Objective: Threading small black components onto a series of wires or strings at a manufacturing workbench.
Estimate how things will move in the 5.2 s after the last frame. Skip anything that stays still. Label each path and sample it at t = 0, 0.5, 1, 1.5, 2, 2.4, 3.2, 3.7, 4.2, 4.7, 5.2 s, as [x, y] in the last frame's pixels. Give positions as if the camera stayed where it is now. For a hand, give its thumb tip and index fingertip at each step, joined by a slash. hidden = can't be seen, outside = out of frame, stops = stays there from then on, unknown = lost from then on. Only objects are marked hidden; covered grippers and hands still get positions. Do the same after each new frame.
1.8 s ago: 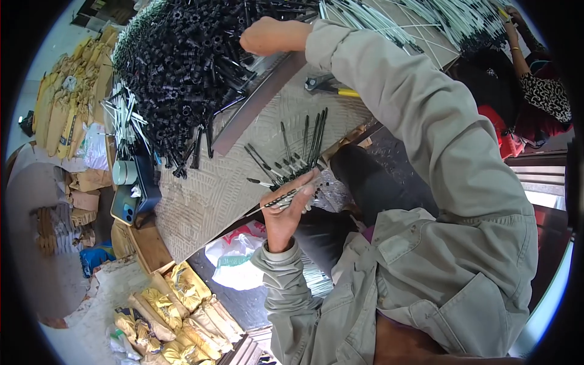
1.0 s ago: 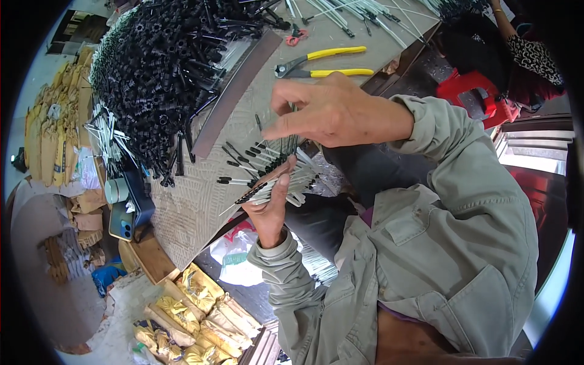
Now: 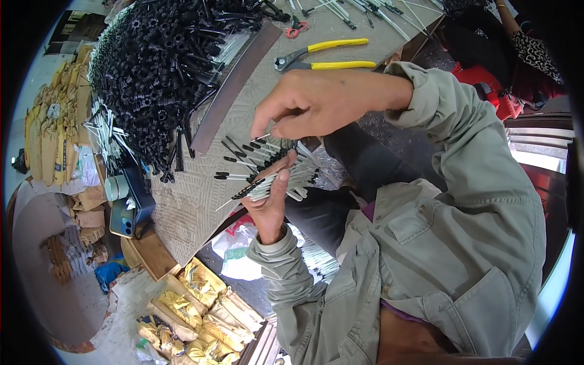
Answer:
thin metal wire: [264, 136] [266, 136] [295, 145] [327, 156] [272, 155] [264, 153] [252, 146] [252, 146] [249, 155] [252, 155] [256, 155]
left hand: [286, 171]/[283, 158] [285, 172]/[281, 156] [291, 173]/[290, 161] [292, 175]/[290, 162] [287, 173]/[264, 153] [289, 171]/[262, 148] [288, 172]/[272, 153] [283, 174]/[277, 162] [288, 177]/[282, 165] [290, 174]/[270, 158] [291, 173]/[264, 152]
right hand: [279, 134]/[261, 134] [277, 137]/[261, 139] [287, 137]/[270, 134] [269, 151]/[254, 146] [277, 155]/[261, 153] [277, 151]/[283, 145] [262, 142]/[259, 135] [262, 148]/[258, 145] [259, 159]/[260, 152] [263, 150]/[263, 143] [271, 160]/[267, 151]

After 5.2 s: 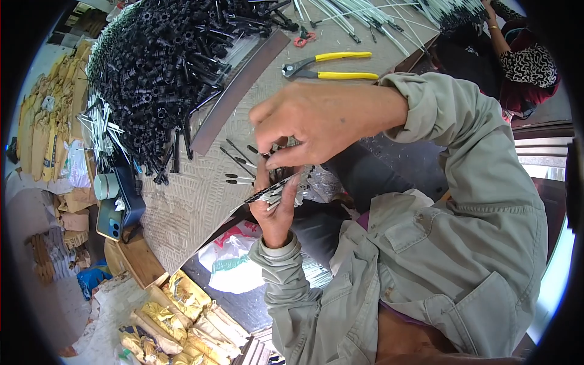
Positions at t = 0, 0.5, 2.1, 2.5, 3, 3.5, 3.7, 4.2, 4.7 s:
bundle of white umbrella ribs with black tips: [274, 177] [281, 170] [272, 170] [278, 168] [277, 169] [280, 183] [282, 182] [293, 182] [283, 181]
thin metal wire: [268, 152] [271, 152] [268, 140] [267, 101] [267, 73] [266, 82] stops
left hand: [293, 178]/[267, 156] [299, 177]/[274, 152] [289, 176]/[269, 166] [292, 175]/[286, 164] [293, 177]/[284, 161] [305, 194]/[301, 184] [314, 198]/[311, 189] [305, 195]/[308, 172] [314, 192]/[312, 181]
right hand: [282, 159]/[278, 150] [286, 159]/[290, 147] [272, 147]/[277, 132] [285, 143]/[290, 136] [277, 87]/[277, 85] [276, 165]/[247, 159] [273, 177]/[250, 176] [291, 163]/[258, 158] [273, 174]/[257, 166]

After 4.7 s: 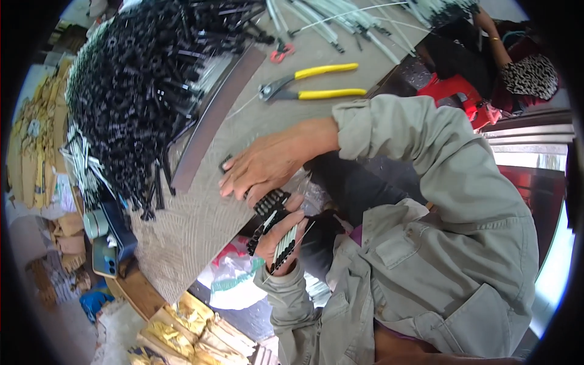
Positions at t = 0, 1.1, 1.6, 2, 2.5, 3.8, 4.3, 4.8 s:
bundle of white umbrella ribs with black tips: [272, 212] [260, 202] [256, 204] [257, 208] [235, 234] [254, 220] [259, 204] [257, 205]
small red-handled snips: [281, 52] [281, 52] [324, 64] [352, 79] hidden [345, 189] [349, 188] [344, 197]
left hand: [305, 221]/[302, 211] [286, 205]/[282, 190] [277, 214]/[277, 200] [272, 224]/[268, 211] [270, 233]/[259, 224] [280, 220]/[278, 209] [278, 210]/[251, 186] [279, 209]/[252, 182]
right hand: [260, 205]/[243, 196] [293, 44]/[300, 38] [316, 41]/[312, 29] [309, 53]/[300, 40] [269, 196]/[276, 174] [265, 189]/[244, 193] [271, 183]/[239, 188] [276, 180]/[241, 176]

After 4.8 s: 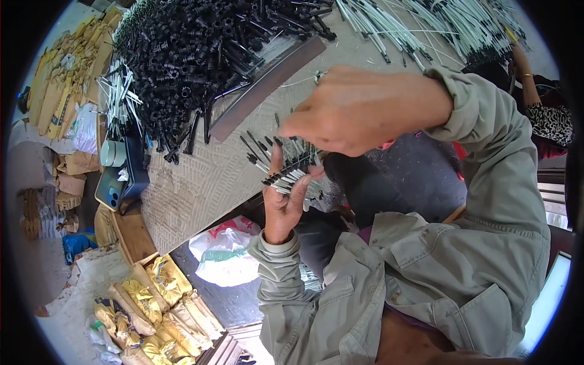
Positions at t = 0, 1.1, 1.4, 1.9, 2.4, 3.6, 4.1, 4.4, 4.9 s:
bundle of white umbrella ribs with black tips: [288, 168] [289, 165] [288, 170] [285, 175] [278, 181] [261, 193] [262, 193] [269, 193] [277, 186]
small red-handled snips: [386, 145] [404, 165] [384, 147] [373, 150] [358, 136] [343, 126] [349, 130] [352, 128] [357, 127]
left hand: [307, 176]/[289, 147] [303, 171]/[309, 166] [300, 175]/[303, 172] [298, 183]/[263, 156] [300, 189]/[287, 167] [297, 204]/[290, 192] [300, 199]/[292, 193] [309, 203]/[301, 192] [308, 196]/[309, 185]
right hand: [322, 137]/[293, 126] [328, 150]/[312, 150] [313, 138]/[294, 132] [306, 139]/[287, 136] [296, 144]/[272, 149] [297, 142]/[314, 143] [294, 146]/[278, 165] [292, 147]/[275, 162] [291, 147]/[275, 156]

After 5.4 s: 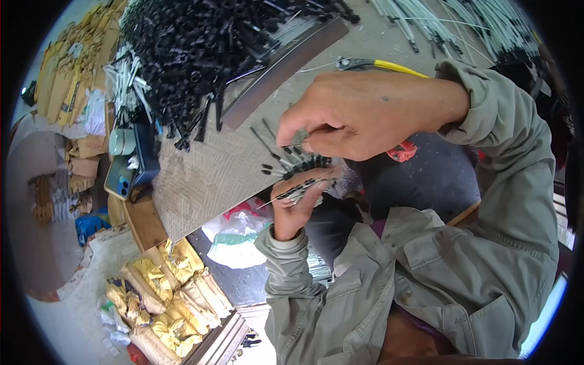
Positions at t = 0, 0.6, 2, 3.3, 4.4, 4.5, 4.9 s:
bundle of white umbrella ribs with black tips: [297, 170] [310, 172] [302, 167] stops
small red-handled snips: [401, 151] hidden [406, 55] stops
thin metal wire: [317, 68] [317, 68] [314, 134] [321, 139] stops
left hand: [323, 184]/[325, 171] [333, 192]/[330, 180] [316, 181]/[314, 164] [315, 180]/[313, 166] [319, 178]/[310, 158] stops
right hand: [318, 142]/[296, 141] [376, 45]/[374, 38] [350, 134]/[337, 126] [345, 138]/[316, 140] [339, 147]/[311, 137] stops

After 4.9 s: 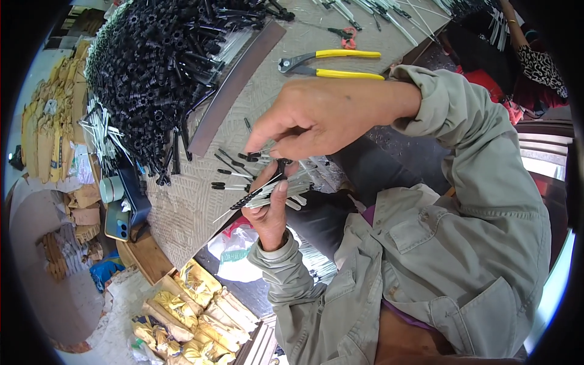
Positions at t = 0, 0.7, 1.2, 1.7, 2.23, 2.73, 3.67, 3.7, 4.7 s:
thin metal wire: [265, 151] [259, 152] [258, 154] [252, 155] [252, 158] [255, 160] [263, 159] [262, 159] [252, 167]
left hand: [284, 183]/[273, 165] [289, 182]/[279, 162] [286, 181]/[273, 164] [289, 183]/[283, 169] [289, 184]/[285, 171] [288, 185]/[285, 174] [290, 184]/[281, 171] [289, 183]/[279, 170] [292, 184]/[288, 174]
right hand: [283, 152]/[261, 149] [277, 154]/[259, 152] [274, 154]/[265, 154] [271, 155]/[269, 149] [262, 164]/[258, 155] [260, 174]/[246, 161] [274, 167]/[270, 154] [276, 170]/[271, 157] [264, 168]/[253, 160]

